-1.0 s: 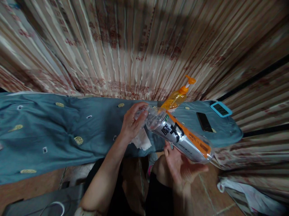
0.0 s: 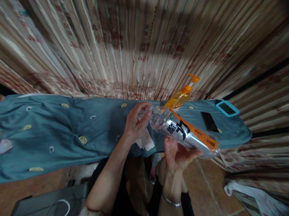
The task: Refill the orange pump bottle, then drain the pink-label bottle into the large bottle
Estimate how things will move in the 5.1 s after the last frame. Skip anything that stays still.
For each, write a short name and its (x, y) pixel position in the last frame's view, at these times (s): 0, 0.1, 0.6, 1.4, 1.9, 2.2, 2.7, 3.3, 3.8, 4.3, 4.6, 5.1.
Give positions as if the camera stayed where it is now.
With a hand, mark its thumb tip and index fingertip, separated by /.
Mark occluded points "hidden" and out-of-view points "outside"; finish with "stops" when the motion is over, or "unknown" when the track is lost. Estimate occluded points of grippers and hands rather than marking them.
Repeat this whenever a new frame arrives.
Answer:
large clear bottle with silver and orange label: (184, 132) (185, 131) (184, 130) (186, 130) (187, 134) (189, 138) (192, 140) (193, 141) (194, 142) stops
left hand: (151, 110)/(150, 106) (151, 110)/(150, 106) (151, 112)/(150, 105) (154, 124)/(135, 108) (152, 126)/(134, 110) (152, 125)/(135, 110) (151, 126)/(134, 111) (150, 125)/(137, 113) stops
right hand: (203, 153)/(189, 124) (202, 149)/(191, 123) (194, 140)/(191, 123) (199, 141)/(194, 122) (195, 147)/(192, 125) (195, 150)/(195, 129) (193, 150)/(195, 128) (191, 151)/(196, 130) (191, 151)/(195, 130) (191, 152)/(193, 134) stops

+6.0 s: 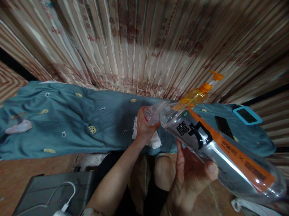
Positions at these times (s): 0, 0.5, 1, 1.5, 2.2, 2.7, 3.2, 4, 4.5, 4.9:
right hand: (208, 157)/(212, 135) (206, 155)/(210, 135) (203, 155)/(205, 137) (203, 154)/(207, 136) (205, 154)/(207, 134) (205, 154)/(206, 136) (205, 153)/(210, 133) (205, 155)/(211, 132) (205, 155)/(210, 135) (205, 155)/(209, 134)

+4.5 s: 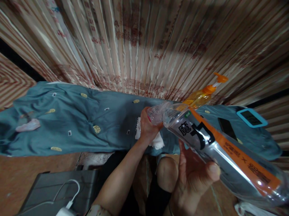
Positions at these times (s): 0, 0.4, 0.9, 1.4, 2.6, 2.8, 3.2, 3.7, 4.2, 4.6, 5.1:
right hand: (210, 156)/(214, 136) (209, 156)/(213, 135) (208, 157)/(214, 138) (207, 157)/(215, 137) (206, 155)/(215, 138) (205, 156)/(212, 136) (204, 155)/(213, 136) (206, 157)/(212, 138) stops

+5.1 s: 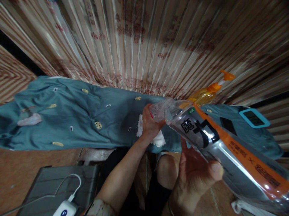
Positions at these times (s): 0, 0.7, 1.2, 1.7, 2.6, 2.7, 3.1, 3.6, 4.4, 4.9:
large clear bottle with silver and orange label: (224, 149) (224, 150) (223, 151) (223, 155) (224, 156) (224, 156) (224, 156) (225, 158) stops
right hand: (211, 156)/(218, 134) (212, 156)/(219, 133) (214, 160)/(218, 136) (216, 164)/(217, 141) (208, 158)/(218, 142) (207, 159)/(218, 142) (208, 160)/(218, 141) (206, 160)/(221, 142) (206, 160)/(214, 141) unknown

